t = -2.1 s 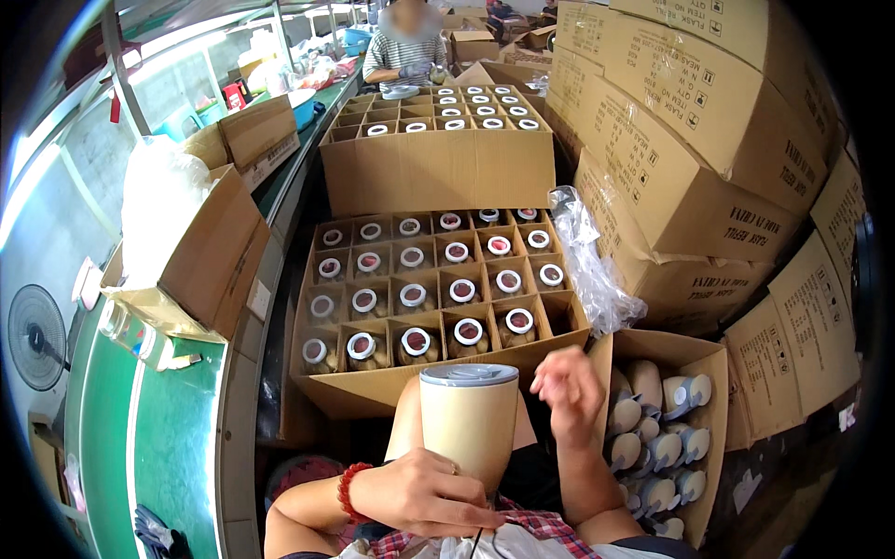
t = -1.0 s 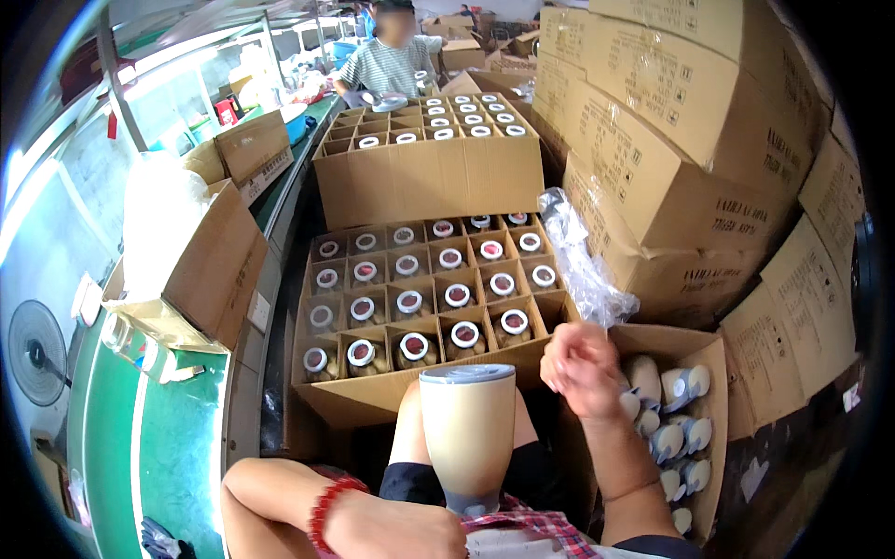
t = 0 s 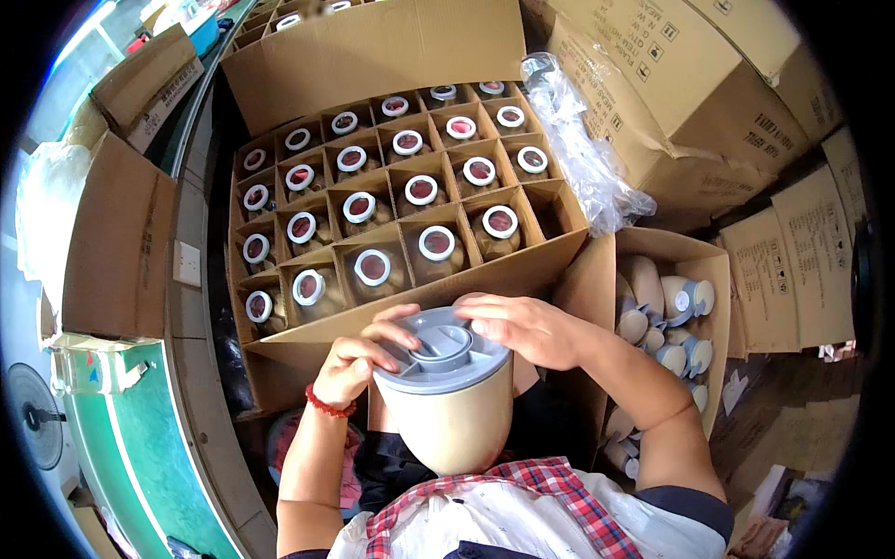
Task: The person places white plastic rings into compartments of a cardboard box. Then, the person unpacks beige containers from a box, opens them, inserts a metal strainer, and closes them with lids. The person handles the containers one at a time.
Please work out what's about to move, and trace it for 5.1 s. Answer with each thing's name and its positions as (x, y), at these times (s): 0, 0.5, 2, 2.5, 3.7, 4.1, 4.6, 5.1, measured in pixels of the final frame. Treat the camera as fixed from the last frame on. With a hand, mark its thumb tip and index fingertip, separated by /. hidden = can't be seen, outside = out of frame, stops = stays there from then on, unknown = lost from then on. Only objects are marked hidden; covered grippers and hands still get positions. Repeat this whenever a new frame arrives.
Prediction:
beige thermos jug: (450, 412) (475, 410) (484, 394) (472, 410) (495, 461) (521, 425) (482, 445) (451, 394)
round grey screw lid: (442, 348) (485, 342) (485, 331) (475, 342) (547, 492) (581, 401) (553, 458) (479, 350)
left hand: (380, 371)/(408, 370) (463, 385)/(473, 371) (477, 375)/(481, 352) (432, 389)/(446, 368) (526, 392)/(552, 386) (475, 450)/(469, 430) (448, 451)/(434, 444) (388, 392)/(386, 410)
right hand: (477, 315)/(458, 310) (461, 301)/(430, 311) (462, 268)/(421, 298) (473, 270)/(436, 300) (556, 513)/(561, 489) (580, 409)/(589, 399) (591, 457)/(560, 460) (581, 334)/(582, 289)

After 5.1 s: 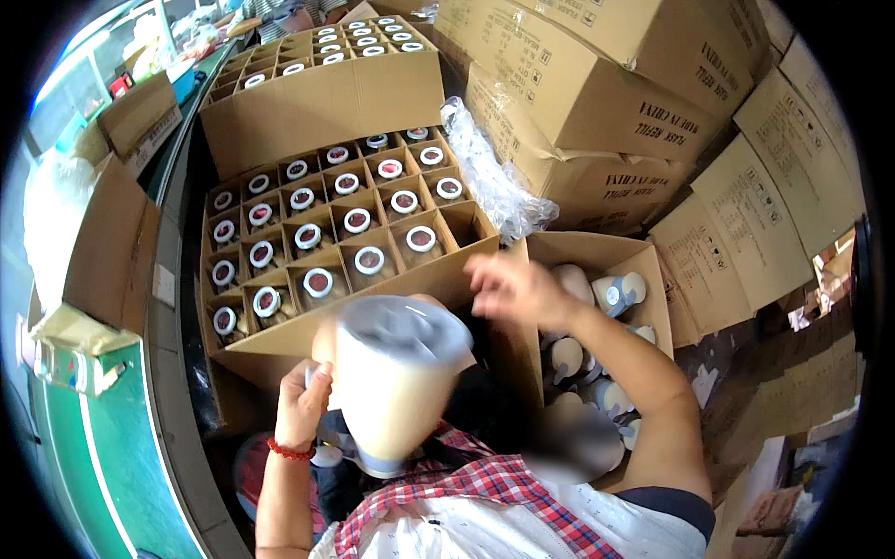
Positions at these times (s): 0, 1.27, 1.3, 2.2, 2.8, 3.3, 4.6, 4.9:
beige thermos jug: (392, 389) (394, 379) (394, 379) (394, 379) (394, 379) (399, 355) hidden (56, 464)
round grey screw lid: (403, 331) (387, 303) (387, 303) (387, 303) hidden hidden hidden hidden
clear plastic bag: hidden (406, 185) (405, 186) (382, 301) (358, 384) (369, 372) hidden hidden
left hand: (329, 367)/(329, 388) (383, 225)/(377, 226) (383, 235)/(376, 230) (320, 365)/(330, 364) (327, 469)/(335, 468) (357, 436)/(361, 429) unknown
right hand: (487, 306)/(483, 271) (408, 256)/(411, 245) (402, 256)/(402, 244) (457, 371)/(444, 355) (489, 446)/(489, 438) (494, 438)/(492, 430) outside outside

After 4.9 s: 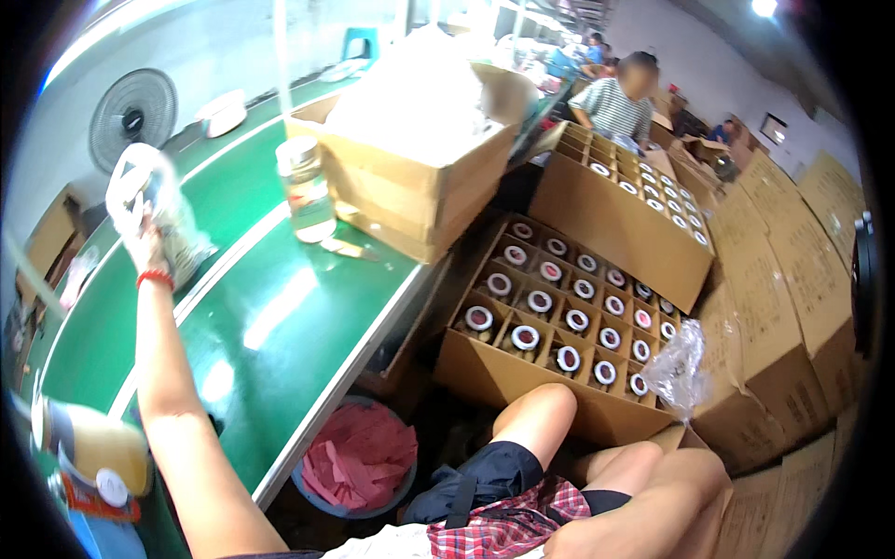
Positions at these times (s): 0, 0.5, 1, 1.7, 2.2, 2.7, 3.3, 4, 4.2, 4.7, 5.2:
beige thermos jug: (158, 217) (151, 230) (188, 190) stops
clear plastic bag: (158, 214) (152, 227) (189, 189) stops
beige thermos jug: hidden hidden hidden hidden hidden outside outside outside outside (725, 510) (718, 463)
left hand: (147, 205)/(142, 201) (152, 233)/(135, 244) (600, 541)/(621, 542) (650, 496)/(680, 490) (683, 479)/(710, 471) (567, 546)/(592, 546) (643, 530)/(662, 534) (740, 478)/(744, 475) outside outside outside
right hand: outside (580, 544)/(574, 529) (687, 512)/(713, 516) (683, 538)/(695, 538) (734, 555)/(737, 556) (617, 556)/(623, 549) outside outside outside (719, 556)/(754, 515) (705, 489)/(729, 436)

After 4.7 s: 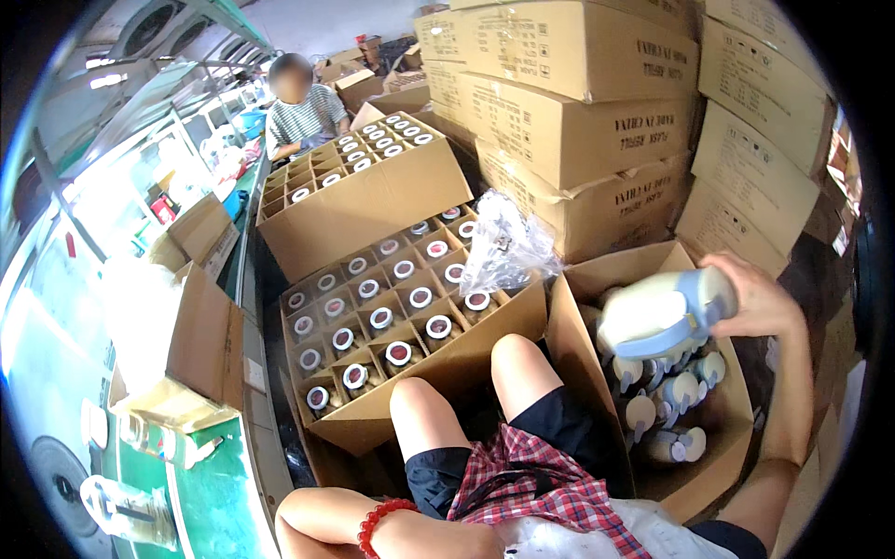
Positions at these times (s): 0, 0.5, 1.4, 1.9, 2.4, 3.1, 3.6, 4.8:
beige thermos jug: (664, 313) (559, 331) (469, 324) (460, 409) (451, 400) (453, 358) (444, 360) (454, 372)
round grey screw lid: hidden hidden hidden (440, 353) (448, 362) (461, 351) (443, 351) (437, 332)
left hand: outside outside (407, 369)/(393, 356) (405, 350)/(424, 354) (430, 364)/(434, 351) (453, 367)/(445, 335) (408, 357)/(421, 336) (435, 353)/(430, 316)
right hand: (719, 336)/(711, 267) (608, 332)/(574, 269) (550, 383)/(523, 350) (468, 380)/(455, 349) (457, 335)/(451, 361) (464, 301)/(442, 335) (450, 316)/(421, 334) (422, 297)/(414, 311)

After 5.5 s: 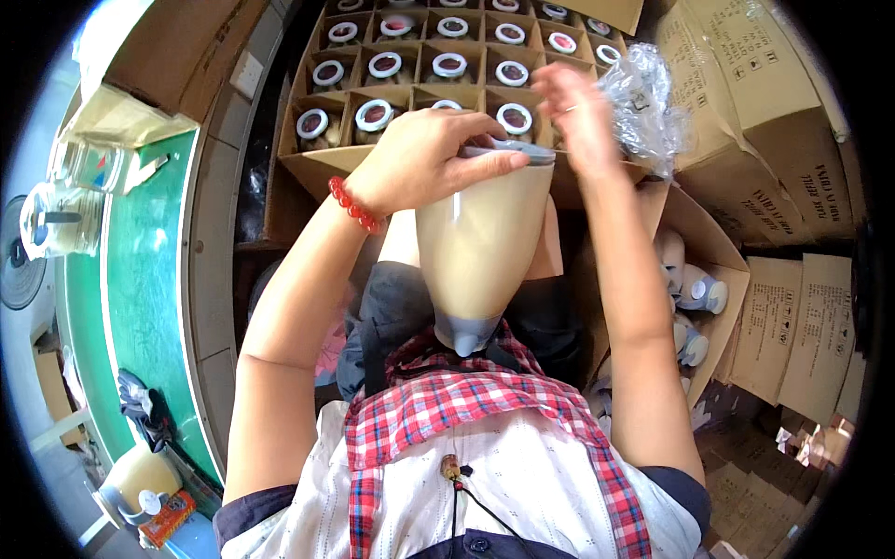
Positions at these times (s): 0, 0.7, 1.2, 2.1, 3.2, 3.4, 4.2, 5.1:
round grey screw lid: (503, 151) (501, 148) (522, 148) (486, 146) (339, 100) (375, 92) (383, 60) (397, 54)
silvery glass flask liner: (513, 122) (513, 122) (513, 122) (513, 122) (508, 130) (509, 124) (480, 62) (504, 106)
left hand: (514, 158)/(496, 133) (493, 161)/(481, 152) (531, 169)/(508, 156) (474, 119)/(485, 115) (374, 111)/(402, 117) (393, 110)/(447, 105) (423, 67)/(473, 61) (439, 81)/(472, 75)
right hand: (556, 77)/(539, 77) (552, 435)/(534, 440) (616, 366)/(622, 370) (582, 159)/(571, 128) (518, 146)/(518, 137) (517, 137)/(518, 127) (499, 117)/(463, 94) (532, 58)/(511, 62)

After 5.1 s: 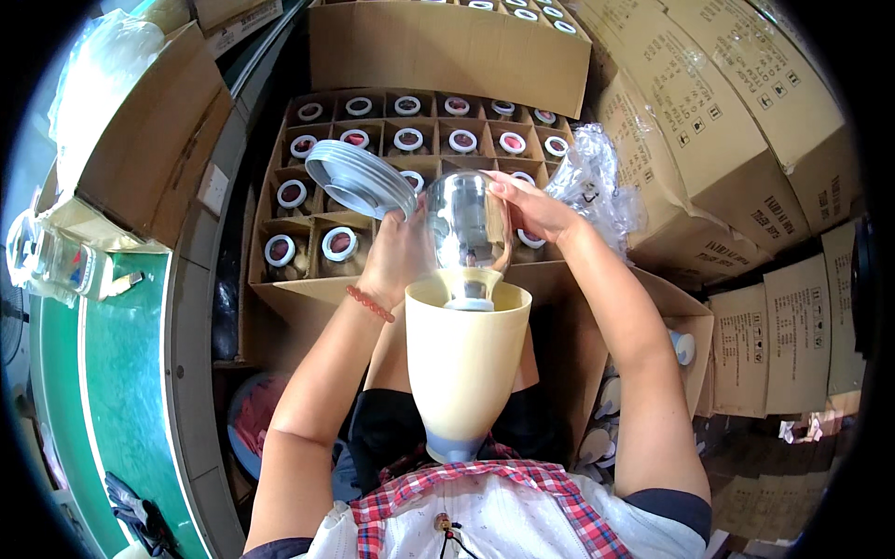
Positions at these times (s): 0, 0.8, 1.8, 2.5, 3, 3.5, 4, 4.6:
round grey screw lid: (361, 179) (342, 209) (334, 266) (335, 278) (332, 250) (398, 220) (412, 207) (477, 205)
silvery glass flask liner: (467, 231) (466, 312) hidden hidden hidden hidden hidden hidden
left hand: (404, 210)/(434, 196) (334, 251)/(347, 239) (317, 302)/(327, 298) (317, 317)/(329, 307) (313, 293)/(325, 281) (353, 281)/(352, 237) (378, 228)/(410, 198) (453, 275)/(464, 217)
right hand: (493, 179)/(472, 179) (490, 330)/(468, 303) (498, 550)/(477, 549) (599, 546)/(581, 552) outside (567, 252)/(538, 155) (459, 280)/(453, 217) (524, 259)/(497, 218)

